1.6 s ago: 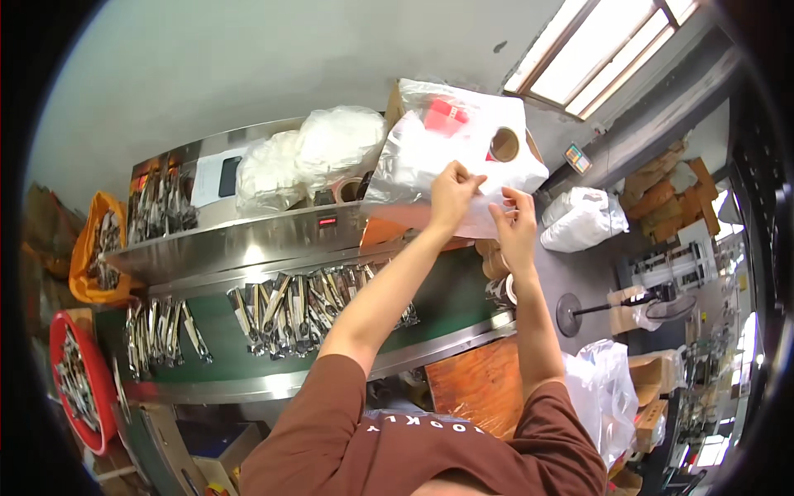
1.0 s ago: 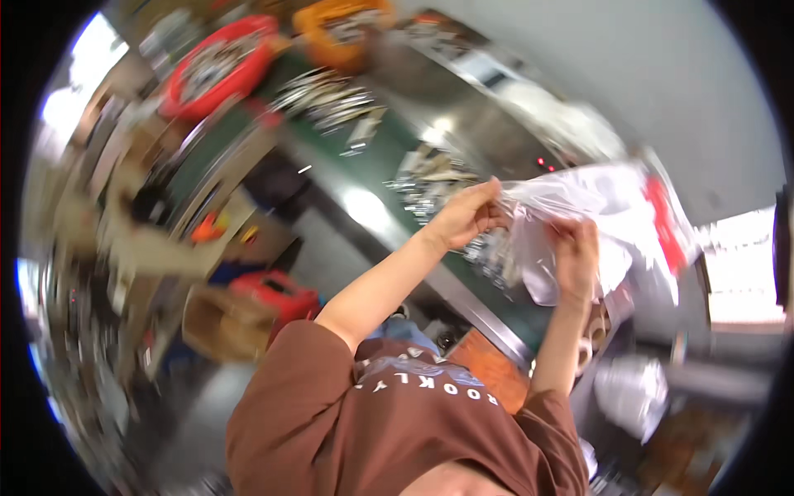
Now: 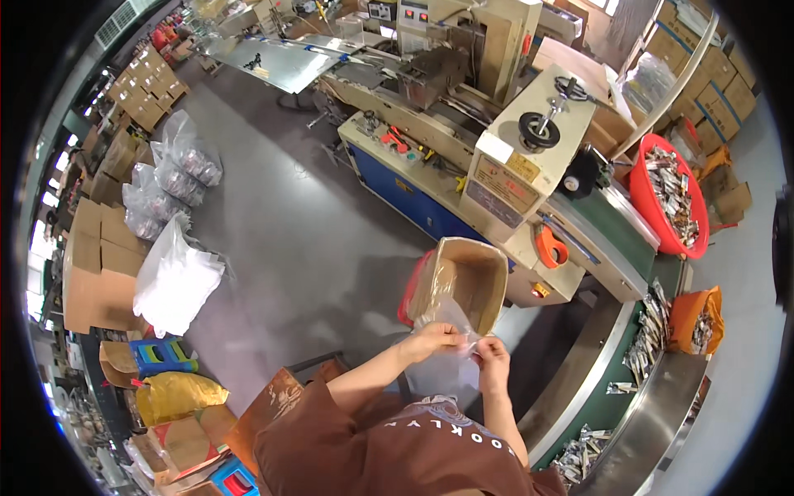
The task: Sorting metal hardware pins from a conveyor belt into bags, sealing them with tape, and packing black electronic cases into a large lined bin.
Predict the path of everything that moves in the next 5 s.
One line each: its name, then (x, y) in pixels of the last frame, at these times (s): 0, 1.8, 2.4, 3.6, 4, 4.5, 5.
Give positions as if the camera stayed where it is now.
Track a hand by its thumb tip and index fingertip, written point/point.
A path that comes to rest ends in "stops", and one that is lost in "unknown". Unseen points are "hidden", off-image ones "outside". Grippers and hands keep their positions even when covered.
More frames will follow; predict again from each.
clear plastic bag: (447, 353) (446, 283) (461, 273) stops
small open cardboard box: (463, 285) (445, 287) (465, 278) stops
bunch of wrapped cutlery packets: (583, 455) (583, 455) (583, 455) (610, 429) (607, 413) (582, 434) (543, 457)
left hand: (462, 337)/(464, 341) (392, 293)/(395, 284) (547, 354)/(547, 349) (647, 403)/(645, 396) (637, 359)/(650, 349) (608, 388)/(625, 377) (563, 460)/(569, 444)
right hand: (482, 343)/(479, 344) (466, 322)/(467, 326) outside (598, 464)/(589, 469) (602, 442)/(599, 455) (566, 483)/outside (551, 475)/(533, 477)

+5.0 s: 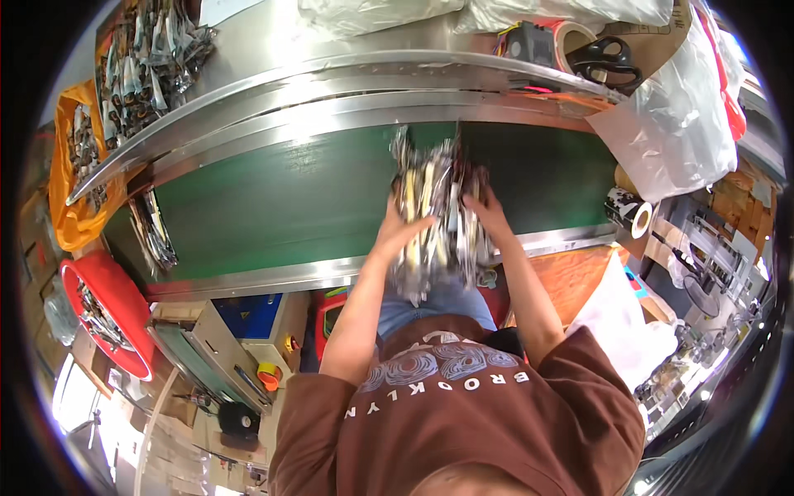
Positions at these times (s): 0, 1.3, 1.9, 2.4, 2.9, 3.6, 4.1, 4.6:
clear plastic bag: (354, 407) (354, 407) (354, 407) (354, 407) (342, 397) (354, 408) (362, 415) (362, 415)
small open cardboard box: (354, 403) (354, 403) (354, 403) (354, 403) (347, 385) (353, 394) (357, 400) (357, 400)
bunch of wrapped cutlery packets: (438, 217) (312, 366) (355, 372) (351, 362) hidden hidden hidden hidden
left hand: (431, 218)/(398, 183) (330, 428)/(303, 427) (339, 408)/(347, 401) (373, 377)/(365, 389) (433, 404)/(430, 400) (500, 384)/(500, 378) (553, 338)/(549, 331) (575, 320)/(565, 316)
right hand: (464, 197)/(476, 180) (300, 379)/(288, 360) (331, 413)/(329, 400) (351, 376)/(335, 376) (340, 356)/(336, 348) (468, 422)/(466, 419) (578, 382)/(576, 378) (646, 286)/(646, 282)

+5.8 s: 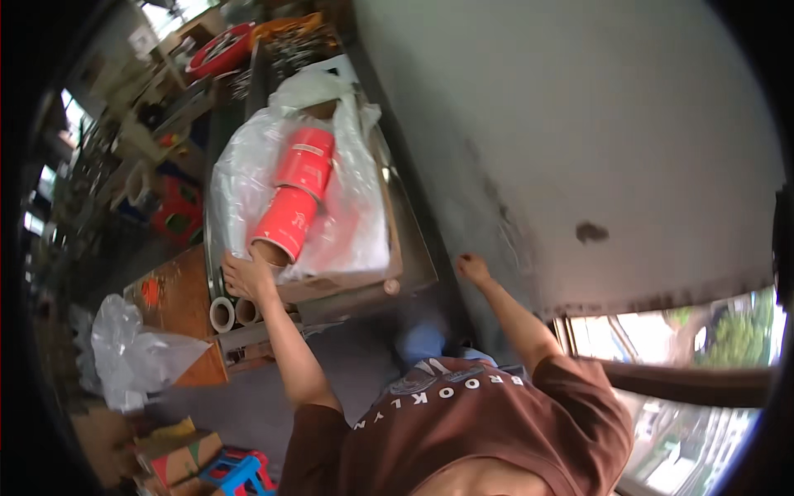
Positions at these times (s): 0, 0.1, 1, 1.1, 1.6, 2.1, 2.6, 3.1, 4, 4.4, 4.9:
left hand: (250, 246)/(225, 252) (252, 248)/(228, 253) (247, 290)/(219, 301) (234, 245)/(209, 257) (275, 37)/(270, 42) (334, 8)/(331, 12) (308, 9)/(308, 10) (265, 9)/(265, 13) (185, 47)/(184, 52) (149, 78)/(150, 81) (127, 108)/(128, 110)
right hand: (458, 257)/(457, 260) (437, 229)/(436, 233) (392, 115)/(418, 127) (390, 104)/(415, 116) (393, 52)/(406, 64) (350, 15)/(361, 22) (312, 5)/(320, 7) (278, 0)/(279, 4) (189, 36)/(191, 42) (155, 66)/(156, 72) (134, 101)/(135, 103)

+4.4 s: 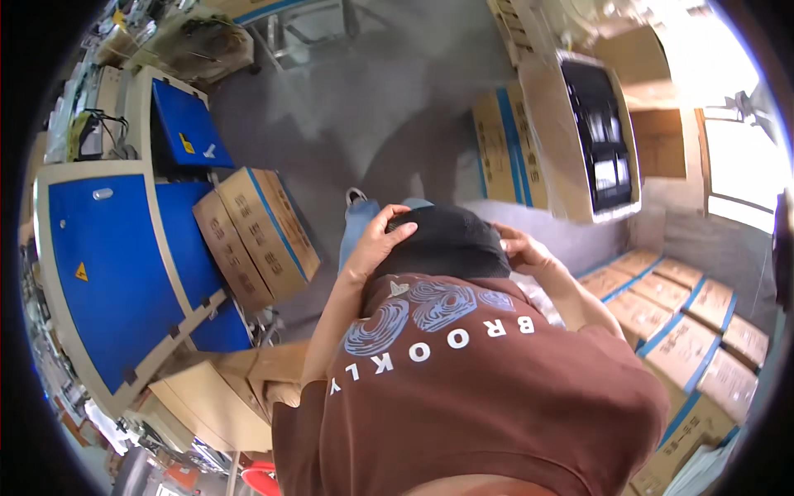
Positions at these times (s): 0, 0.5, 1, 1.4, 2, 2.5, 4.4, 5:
left hand: (414, 225)/(412, 214) (337, 24)/(339, 30) outside outside outside outside outside unknown
right hand: (504, 246)/(477, 226) (404, 35)/(396, 43) outside outside outside outside unknown

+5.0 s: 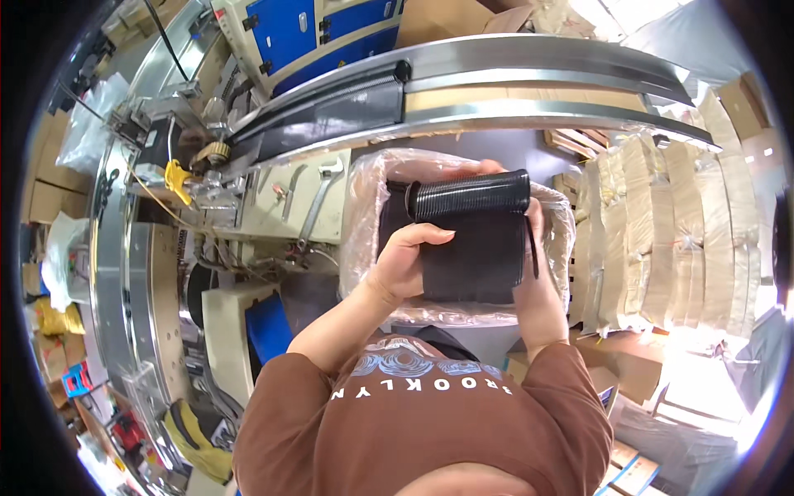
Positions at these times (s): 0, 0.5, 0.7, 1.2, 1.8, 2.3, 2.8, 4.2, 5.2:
stack of black plastic spoons: (471, 236) (469, 81) (460, 84) hidden hidden hidden (443, 85) stops
stack of black plastic spoons: hidden hidden hidden hidden (503, 274) (506, 274) (529, 247) (495, 83) hidden
left hand: (446, 227)/(477, 210) (450, 75)/(463, 61) (429, 81)/(443, 69) (431, 159)/(420, 120) (489, 311)/(478, 290) (489, 312)/(481, 296) (502, 285)/(494, 278) (495, 148)/(483, 89) (477, 271)/(479, 254)
right hand: (527, 187)/(480, 166) (459, 52)/(500, 49) (423, 70)/(507, 40) (521, 105)/(565, 77) (485, 279)/(475, 239) (481, 275)/(476, 242) (533, 227)/(511, 219) (503, 61)/(543, 49) (506, 217)/(511, 206)

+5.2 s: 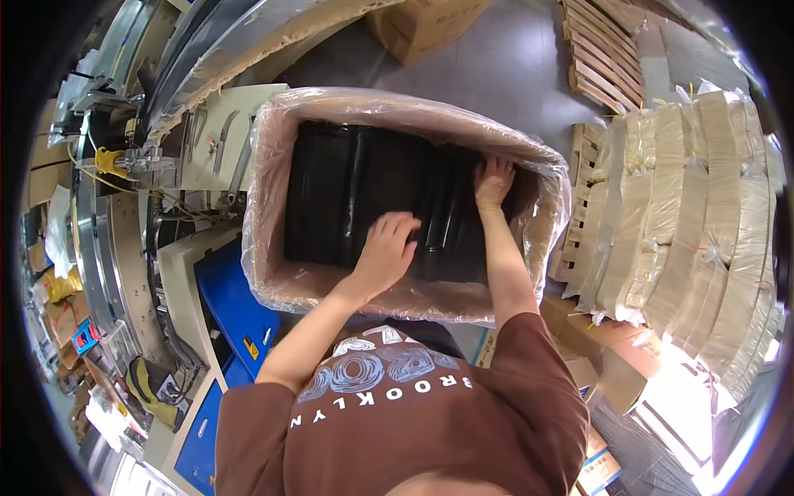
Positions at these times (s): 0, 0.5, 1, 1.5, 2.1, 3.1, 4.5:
stack of black plastic spoons: (453, 258) (453, 258) (457, 255) (434, 264) (471, 195) hidden outside
left hand: (411, 243)/(414, 221) (401, 229)/(404, 241) (388, 251)/(390, 253) (402, 249)/(411, 248) (412, 239)/(469, 199) (286, 110)/(297, 90) (369, 210)/(365, 188)
right hand: (482, 164)/(491, 151) (434, 251)/(432, 209) (433, 268)/(431, 234) (439, 258)/(420, 213) (543, 192)/(544, 155) (482, 25)/outside (369, 182)/(365, 134)

